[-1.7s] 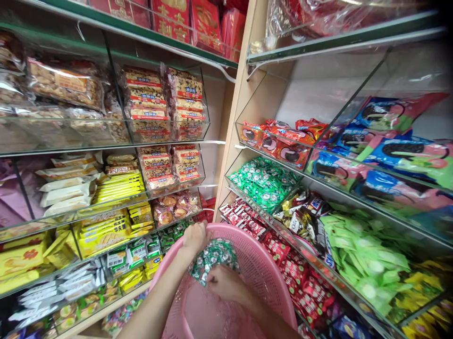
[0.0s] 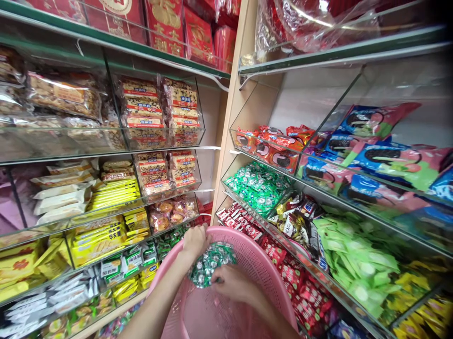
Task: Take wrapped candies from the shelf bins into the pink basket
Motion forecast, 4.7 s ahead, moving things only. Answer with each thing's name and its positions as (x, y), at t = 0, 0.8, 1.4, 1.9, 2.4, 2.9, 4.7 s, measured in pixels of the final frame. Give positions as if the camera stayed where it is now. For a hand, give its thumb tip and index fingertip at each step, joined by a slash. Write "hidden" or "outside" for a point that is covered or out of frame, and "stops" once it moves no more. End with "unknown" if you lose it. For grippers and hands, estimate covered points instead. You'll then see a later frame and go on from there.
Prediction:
pink plastic basket: (221, 296) (220, 296) (218, 298) (218, 297) (215, 301) (216, 304) (217, 295)
handful of green wrapped candies: hidden hidden hidden (250, 192) (214, 237) (211, 281) hidden
right hand: (217, 285)/(212, 291) (249, 200)/(247, 198) (256, 201)/(248, 196) (254, 192)/(248, 189) (220, 234)/(216, 228) (212, 278)/(209, 281) (222, 245)/(219, 249)

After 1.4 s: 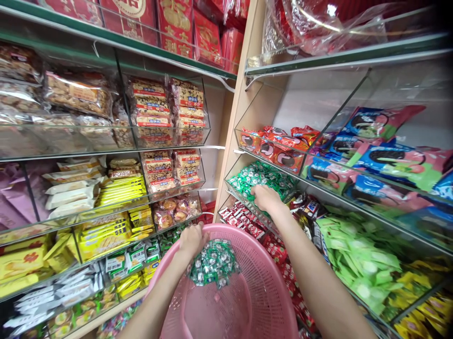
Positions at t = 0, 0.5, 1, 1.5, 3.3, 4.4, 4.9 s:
handful of green wrapped candies: hidden (253, 191) (219, 234) (214, 278) hidden hidden hidden
handful of green wrapped candies: hidden hidden hidden hidden hidden (255, 196) (218, 242)
right hand: (259, 200)/(252, 195) (258, 191)/(252, 188) (224, 231)/(220, 226) (216, 274)/(212, 277) (226, 242)/(224, 246) (263, 200)/(255, 195) (228, 243)/(213, 231)

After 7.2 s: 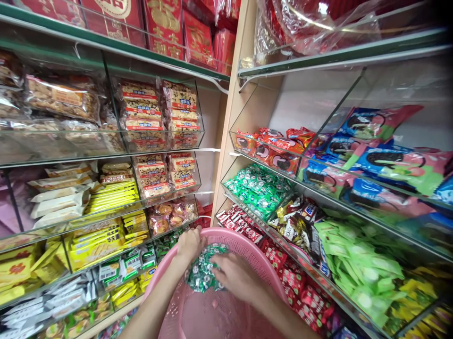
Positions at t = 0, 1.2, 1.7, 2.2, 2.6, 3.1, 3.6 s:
handful of green wrapped candies: hidden (250, 200) (228, 217) (234, 272) (231, 272) (233, 277) (233, 277)
right hand: (216, 268)/(213, 271) (259, 204)/(251, 204) (237, 213)/(227, 207) (241, 265)/(233, 267) (237, 256)/(231, 260) (247, 209)/(239, 204) (265, 206)/(260, 209)

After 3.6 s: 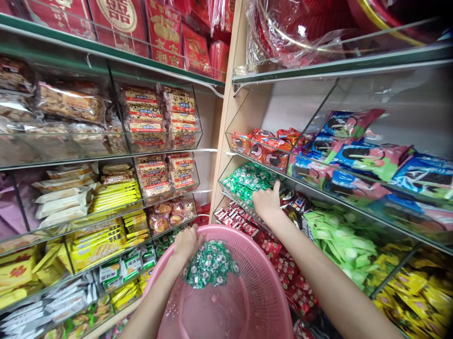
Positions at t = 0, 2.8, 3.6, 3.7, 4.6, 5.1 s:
pink plastic basket: (216, 295) (216, 292) (211, 286) (210, 287) (211, 296) (211, 296)
handful of green wrapped candies: hidden hidden hidden (241, 189) (222, 240) (226, 264)

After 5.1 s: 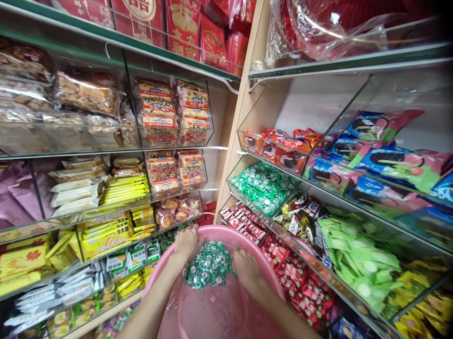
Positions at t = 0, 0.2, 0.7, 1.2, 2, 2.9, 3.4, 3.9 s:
pink plastic basket: (215, 295) (215, 291) (216, 288) (216, 287) (216, 269) (210, 270) (211, 276) (215, 266)
handful of green wrapped candies: hidden hidden (251, 179) (251, 183) (227, 219) (230, 236) (231, 248) (244, 239)
left hand: (203, 236)/(197, 227) (203, 235)/(196, 227) (204, 234)/(197, 227) (204, 233)/(196, 226) (218, 221)/(217, 216) (230, 228)/(231, 221) (233, 235)/(235, 229) (232, 228)/(234, 222)
right hand: (239, 259)/(233, 257) (236, 254)/(233, 249) (251, 185)/(249, 183) (252, 188)/(249, 181) (225, 217)/(230, 216) (231, 235)/(234, 234) (228, 246)/(234, 246) (238, 236)/(245, 237)

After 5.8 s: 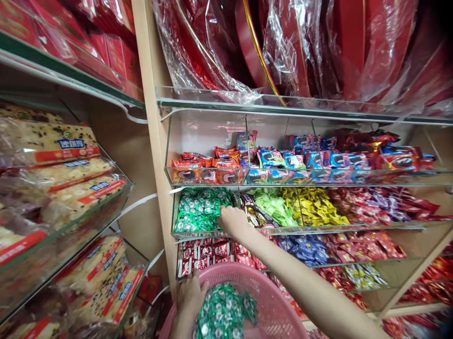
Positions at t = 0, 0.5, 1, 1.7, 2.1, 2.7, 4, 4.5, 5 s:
pink plastic basket: (234, 315) (235, 324) (229, 335) (228, 337) (229, 329) (233, 322) (230, 336) stops
handful of green wrapped candies: (223, 216) (222, 215) (214, 269) (236, 294) hidden hidden hidden hidden hidden
handful of green wrapped candies: hidden hidden hidden hidden hidden (220, 220) (238, 287) (236, 292) (233, 295)
right hand: (223, 217)/(223, 214) (224, 219)/(221, 213) (216, 270)/(216, 267) (240, 292)/(236, 285) (226, 276)/(225, 278) (220, 224)/(222, 219) (241, 286)/(237, 283) (236, 290)/(235, 287) (234, 293)/(234, 292)

